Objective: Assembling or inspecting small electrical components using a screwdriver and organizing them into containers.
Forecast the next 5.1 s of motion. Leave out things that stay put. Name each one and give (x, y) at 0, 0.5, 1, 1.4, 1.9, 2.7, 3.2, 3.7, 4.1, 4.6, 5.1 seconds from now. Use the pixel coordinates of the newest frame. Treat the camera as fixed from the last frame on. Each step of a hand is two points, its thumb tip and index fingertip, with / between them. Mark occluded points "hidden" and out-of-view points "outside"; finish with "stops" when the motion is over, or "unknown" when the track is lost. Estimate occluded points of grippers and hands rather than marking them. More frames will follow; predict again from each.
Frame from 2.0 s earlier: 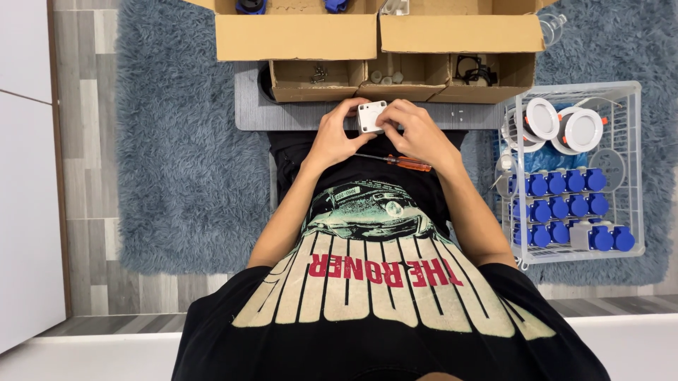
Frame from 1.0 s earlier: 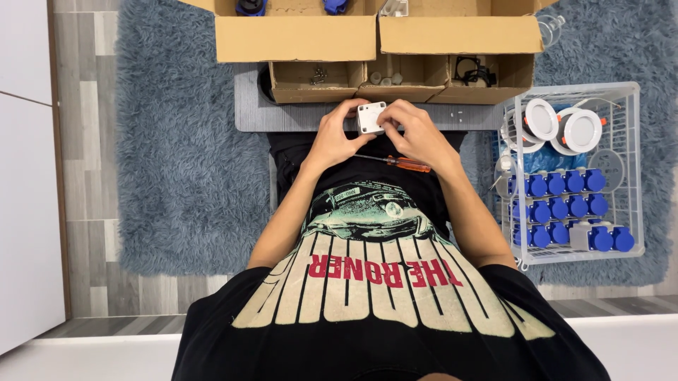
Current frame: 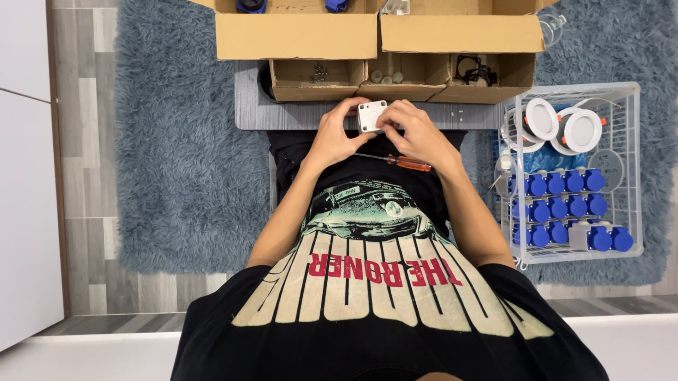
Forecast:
white square plastic housing: (372, 116) (371, 116) (371, 116) (370, 116) (365, 116) (369, 137) stops
left hand: (373, 138)/(368, 102) (372, 137)/(367, 102) (372, 138)/(367, 102) (372, 138)/(368, 102) (368, 135)/(353, 99) (373, 160)/(375, 132) (368, 153)/(367, 118) (362, 152)/(364, 117) (363, 155)/(360, 110) (363, 151)/(366, 113) (366, 158)/(360, 106)
right hand: (385, 126)/(381, 127) (386, 124)/(381, 126) (385, 124)/(381, 126) (385, 125)/(380, 126) (400, 112)/(395, 108) (381, 148)/(379, 116) (378, 169)/(383, 102) (378, 160)/(377, 124) (379, 158)/(381, 116) (380, 157)/(379, 121) (378, 152)/(380, 114)

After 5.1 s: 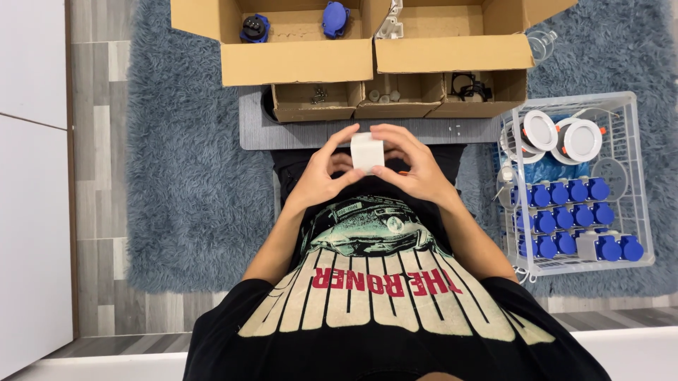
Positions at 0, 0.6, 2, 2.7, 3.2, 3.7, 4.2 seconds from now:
white square plastic housing: (367, 152) (368, 153) (364, 154) (363, 153) (364, 150) (436, 17) (425, 15)
left hand: (363, 174)/(355, 126) (370, 176)/(365, 137) (359, 167)/(356, 132) (363, 170)/(359, 134) (360, 167)/(355, 128) (360, 168)/(359, 139) (384, 199)/(388, 180)
right hand: (374, 168)/(373, 133) (378, 164)/(373, 131) (371, 169)/(374, 129) (373, 166)/(373, 131) (372, 168)/(372, 130) (446, 26)/outside (426, 11)/(439, 17)

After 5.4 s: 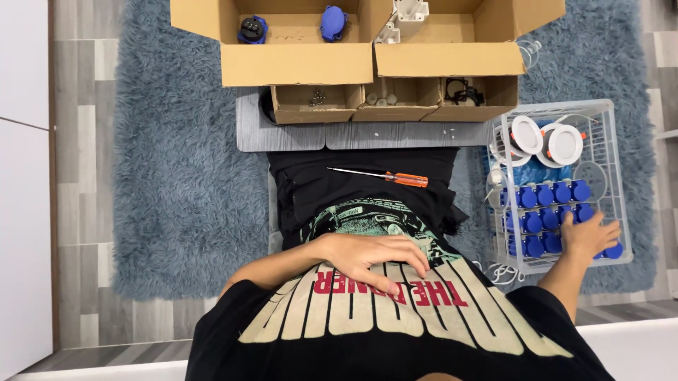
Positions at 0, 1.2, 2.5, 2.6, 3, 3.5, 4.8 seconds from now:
white socket with blue lid: hidden (580, 128) (373, 130) (374, 126) (370, 125) (371, 128) (369, 133)
left hand: (394, 290)/(420, 275) (410, 281)/(431, 270) (366, 146)/(367, 121) (366, 145)/(366, 119) (365, 141)/(368, 120) (362, 133)/(367, 121) (367, 133)/(353, 129)
right hand: (568, 211)/(599, 210) (564, 135)/(592, 113) (378, 153)/(386, 125) (382, 153)/(388, 128) (402, 141)/(409, 124) (383, 142)/(387, 123) (360, 148)/(370, 119)

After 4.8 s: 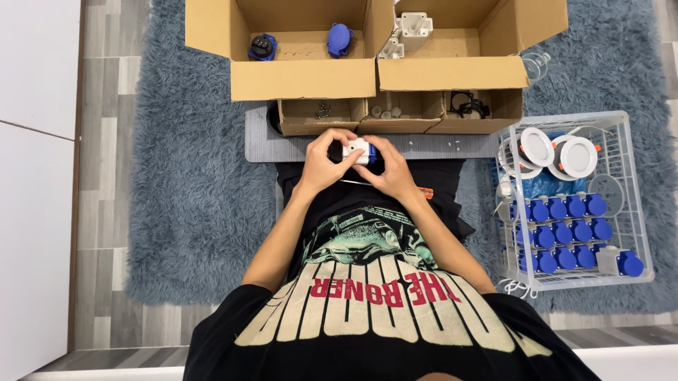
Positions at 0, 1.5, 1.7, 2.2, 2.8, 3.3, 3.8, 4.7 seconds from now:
orange-handled screwdriver: (394, 188) (394, 188) (394, 188) (394, 188) (394, 188) (395, 187) (433, 177) (435, 168)
small white plastic plug: (352, 148) (351, 148) (351, 149) (394, 109) hidden hidden hidden hidden
left hand: (361, 152)/(347, 148) (356, 152)/(357, 141) (361, 147)/(358, 139) (398, 113)/(390, 114) (371, 161)/(371, 146) stops
right hand: (356, 166)/(365, 138) (355, 165)/(365, 138) (355, 165)/(365, 138) (353, 165)/(366, 139) (376, 172)/(385, 153) (402, 195)/(403, 182) (451, 177)/(449, 167) (456, 168)/(453, 160)

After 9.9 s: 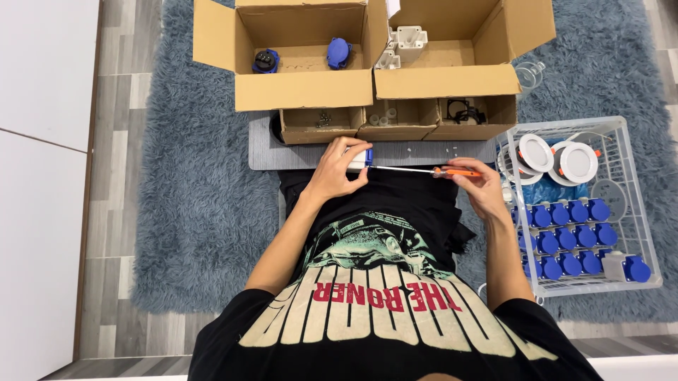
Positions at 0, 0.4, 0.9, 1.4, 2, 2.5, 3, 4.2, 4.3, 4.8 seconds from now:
left hand: (364, 169)/(370, 146) (365, 169)/(370, 146) (367, 168)/(370, 145) (369, 163)/(375, 151) (338, 121)/(335, 117) (368, 169)/(366, 139) (361, 168)/(367, 144) (367, 168)/(364, 165) stops
right hand: (451, 176)/(454, 162) (453, 175)/(456, 165) (455, 173)/(455, 167) (463, 172)/(463, 165) (461, 170)/(458, 163) (464, 166)/(460, 155) (477, 161)/(472, 157) (462, 167)/(452, 163) (459, 166)/(448, 167) (441, 182)/(446, 171)

